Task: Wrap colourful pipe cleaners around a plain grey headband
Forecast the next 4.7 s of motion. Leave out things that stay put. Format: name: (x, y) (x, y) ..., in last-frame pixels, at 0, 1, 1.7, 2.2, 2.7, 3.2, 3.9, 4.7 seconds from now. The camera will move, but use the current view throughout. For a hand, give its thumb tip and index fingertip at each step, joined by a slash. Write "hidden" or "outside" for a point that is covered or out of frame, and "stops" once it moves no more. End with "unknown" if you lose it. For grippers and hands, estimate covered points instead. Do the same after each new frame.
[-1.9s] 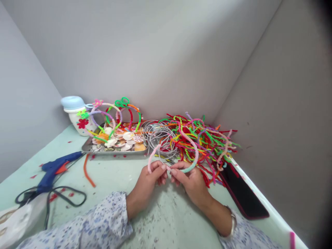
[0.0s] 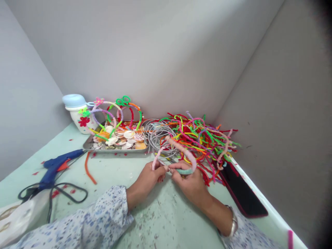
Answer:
grey headband partly wrapped in pastel pipe cleaners: (187, 172) (187, 162) (186, 163) (186, 165) (187, 166) (187, 167) (188, 162) (190, 161)
light pink pipe cleaner: (156, 158) (168, 152) (172, 152) (171, 154) (171, 157) (169, 157) (171, 157) (169, 160)
left hand: (169, 168)/(166, 174) (173, 170)/(172, 170) (170, 169)/(169, 171) (169, 168)/(167, 171) (169, 169)/(168, 171) (167, 170)/(167, 170) (173, 170)/(174, 169) (171, 170)/(176, 169)

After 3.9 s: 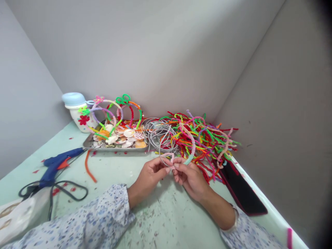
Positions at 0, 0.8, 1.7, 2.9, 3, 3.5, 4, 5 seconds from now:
grey headband partly wrapped in pastel pipe cleaners: (188, 160) (190, 160) (189, 162) (184, 168) (187, 165) (198, 156) (188, 161) (187, 165)
light pink pipe cleaner: (171, 156) (169, 158) (168, 162) (165, 161) (165, 160) (167, 149) (159, 173) (158, 178)
left hand: (173, 169)/(174, 167) (171, 168)/(176, 168) (169, 165)/(172, 164) (169, 164)/(170, 167) (169, 163)/(169, 162) (172, 171)/(174, 174) (167, 160)/(166, 174) (172, 167)/(167, 177)
right hand: (175, 165)/(173, 164) (176, 163)/(175, 162) (176, 163)/(174, 162) (173, 168)/(170, 165) (174, 164)/(173, 163) (185, 155)/(184, 157) (178, 163)/(178, 166) (175, 170)/(176, 169)

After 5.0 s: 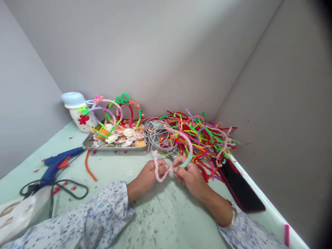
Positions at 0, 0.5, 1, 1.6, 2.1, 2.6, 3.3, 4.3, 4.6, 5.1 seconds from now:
light pink pipe cleaner: (158, 176) (160, 173) (160, 173) (161, 172) (159, 171) (164, 158) (164, 157) (162, 155) (165, 153) (166, 154)
left hand: (171, 165)/(167, 175) (172, 165)/(166, 174) (173, 165)/(166, 174) (170, 165)/(168, 173) (172, 161)/(166, 173) (171, 165)/(170, 163) (172, 165)/(169, 167) stops
right hand: (175, 168)/(175, 167) (176, 170)/(175, 168) (177, 171)/(175, 171) (177, 171)/(173, 171) (173, 167)/(172, 165) (176, 161)/(174, 161) (174, 163)/(173, 164) (172, 165)/(172, 165) stops

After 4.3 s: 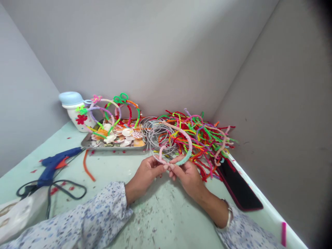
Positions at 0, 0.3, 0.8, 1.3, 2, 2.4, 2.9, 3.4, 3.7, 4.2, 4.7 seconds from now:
grey headband partly wrapped in pastel pipe cleaners: (183, 161) (185, 159) (184, 163) (182, 166) (184, 164) (181, 167) (174, 170) (173, 170) (184, 161) (185, 159) (186, 161)
light pink pipe cleaner: (161, 154) (164, 153) (164, 154) (165, 156) (166, 154) (166, 157) (166, 166) (165, 167) (168, 162) (171, 169) (174, 173)
left hand: (169, 167)/(168, 166) (169, 164)/(169, 164) (169, 164)/(168, 166) (167, 165)/(165, 168) (168, 162)/(166, 167) (166, 163)/(164, 168) (165, 164)/(160, 171) (166, 163)/(162, 171) (165, 160)/(164, 160) (165, 162)/(168, 164) (169, 164)/(171, 164)
right hand: (171, 164)/(171, 165) (172, 163)/(172, 163) (171, 165)/(171, 166) (171, 169)/(169, 167) (172, 166)/(169, 165) (171, 170)/(168, 168) (171, 173)/(166, 172) (171, 173)/(166, 171) (172, 163)/(173, 163) stops

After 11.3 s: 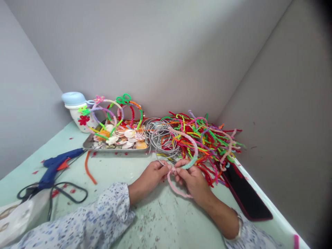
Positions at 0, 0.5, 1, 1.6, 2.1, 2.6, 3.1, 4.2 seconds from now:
light pink pipe cleaner: (173, 187) (174, 188) (174, 188) (178, 180) (181, 180) (181, 177) (182, 175) (180, 179)
left hand: (174, 166)/(171, 174) (173, 166)/(170, 175) (173, 166)/(169, 175) (174, 168)/(173, 167) stops

